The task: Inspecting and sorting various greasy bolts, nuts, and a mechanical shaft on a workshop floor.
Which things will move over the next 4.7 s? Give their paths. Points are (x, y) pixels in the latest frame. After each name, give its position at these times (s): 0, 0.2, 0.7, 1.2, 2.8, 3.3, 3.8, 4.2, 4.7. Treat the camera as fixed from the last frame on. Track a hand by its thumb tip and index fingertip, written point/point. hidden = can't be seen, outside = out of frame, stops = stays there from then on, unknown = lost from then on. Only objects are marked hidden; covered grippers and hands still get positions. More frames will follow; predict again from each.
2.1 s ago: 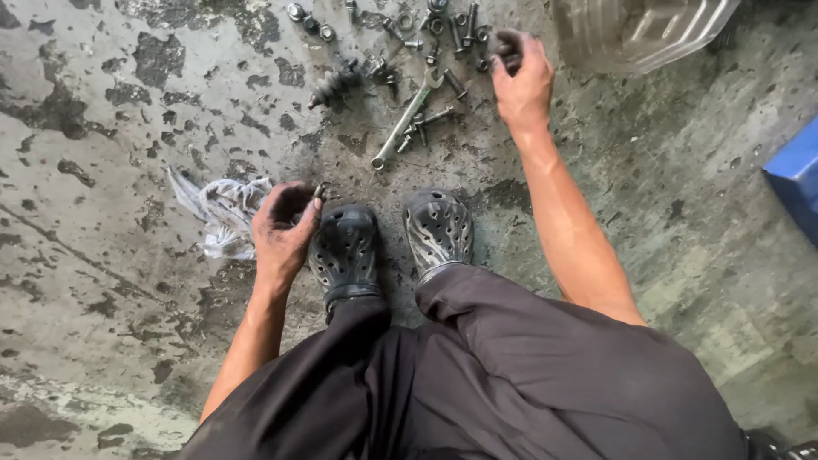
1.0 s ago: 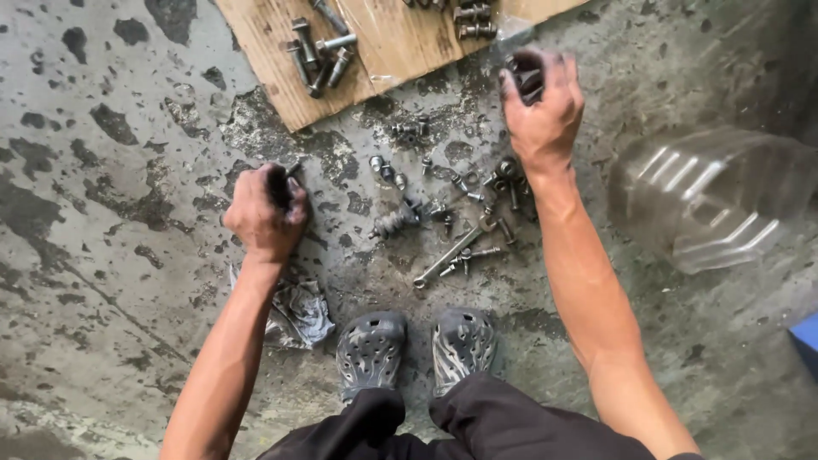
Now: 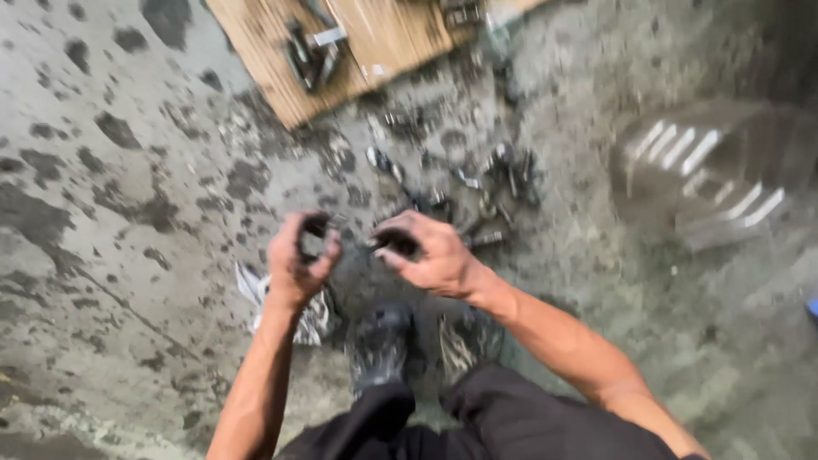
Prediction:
small dark bolt: (332, 221) (367, 269) (376, 318) (387, 315) hidden hidden hidden hidden hidden
small greasy nut: (373, 243) (371, 283) (393, 319) (402, 315) hidden hidden hidden hidden hidden
dark hex bolt: (499, 224) (499, 224) (499, 224) (499, 224) (499, 224) (407, 269) (375, 265) (386, 262) hidden
steel flange bolt: (488, 239) (488, 239) (488, 239) (488, 239) (488, 239) (488, 239) (488, 239) (488, 239) (467, 229)
left hand: (334, 234)/(322, 217) (364, 283)/(354, 259) (371, 327)/(365, 309) (377, 321)/(379, 310) unknown
right hand: (387, 247)/(382, 230) (385, 296)/(379, 273) (403, 329)/(398, 307) (406, 330)/(408, 308) (493, 253)/(505, 235) (449, 266)/(446, 248) (456, 251)/(466, 237) (469, 251)/(473, 243) (475, 236)/(484, 209)

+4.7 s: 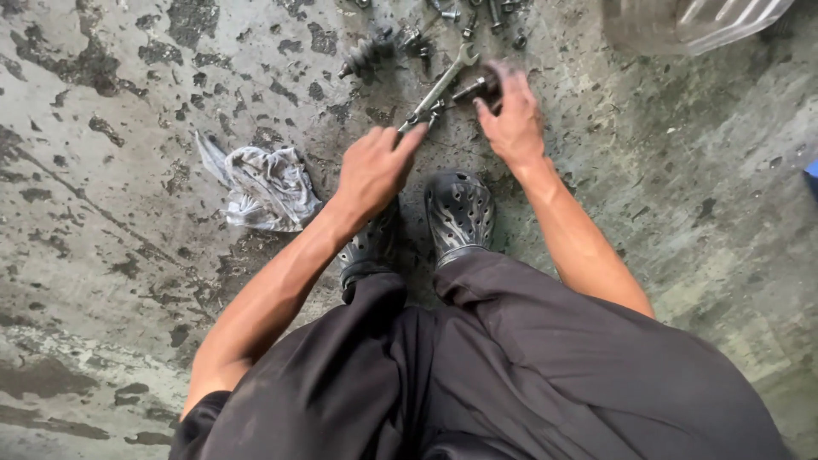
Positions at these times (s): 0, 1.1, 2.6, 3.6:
steel flange bolt: (470, 91) (433, 156) (401, 128) hidden
left hand: (399, 149)/(416, 124) (420, 141)/(426, 147) (382, 125)/(407, 113) (377, 122)/(406, 119)
right hand: (480, 101)/(490, 65) (443, 164)/(455, 142) (456, 119)/(453, 106) (412, 138)/(428, 114)

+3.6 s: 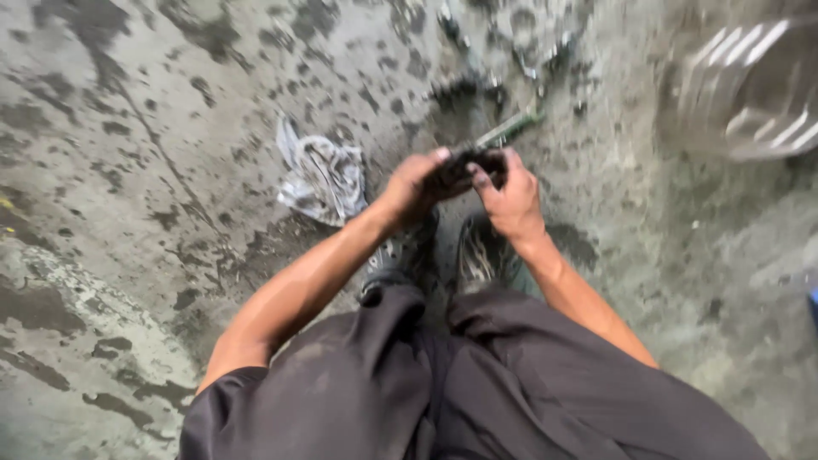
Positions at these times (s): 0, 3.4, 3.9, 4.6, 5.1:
right hand: (467, 170)/(485, 155) outside (712, 349)/(707, 329) (702, 279)/(697, 262) (652, 73)/(656, 45)

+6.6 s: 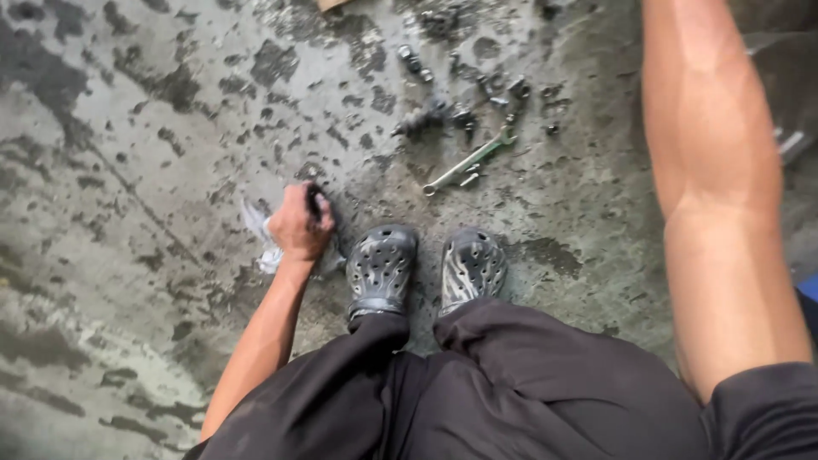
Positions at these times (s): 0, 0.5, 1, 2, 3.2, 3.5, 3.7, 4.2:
shaft with ribbed black rubber boot: (422, 120) (422, 120) (422, 120) (422, 120) (409, 156) (414, 166) (411, 176) (418, 201)
left hand: (317, 195)/(314, 186) (319, 197)/(315, 187) (315, 192)/(311, 185) (316, 191)/(312, 182) (314, 191)/(311, 184) (313, 190)/(310, 186) (379, 198)/(377, 181) (407, 216)/(409, 197)

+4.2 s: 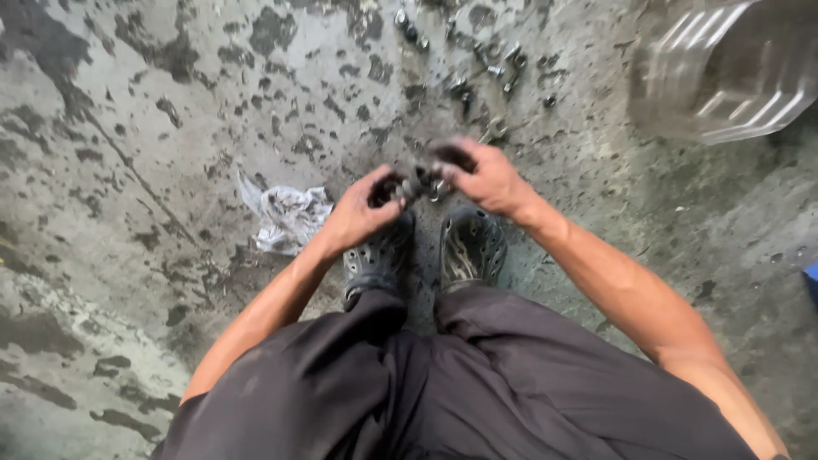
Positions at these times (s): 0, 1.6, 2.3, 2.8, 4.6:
left hand: (403, 202)/(405, 183) (345, 118)/(324, 73) stops

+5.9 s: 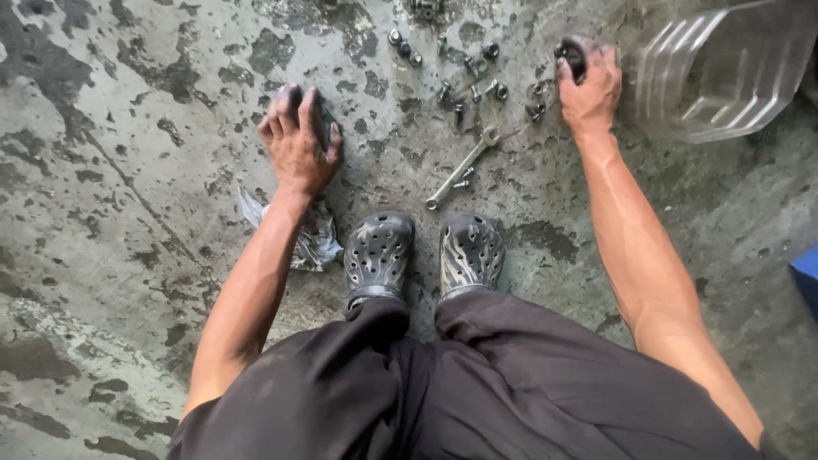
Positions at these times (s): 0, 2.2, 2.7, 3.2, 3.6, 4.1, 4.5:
long silver threaded stud: hidden hidden (350, 76) (435, 177) (435, 166) (439, 171) (438, 163)
dark hex nut: (561, 51) (565, 158) (540, 149) (468, 165) (468, 155) stops
right hand: (563, 62)/(570, 39) (563, 172)/(576, 151) (542, 164)/(553, 139) (477, 178)/(474, 150) (484, 174)/(475, 144) stops

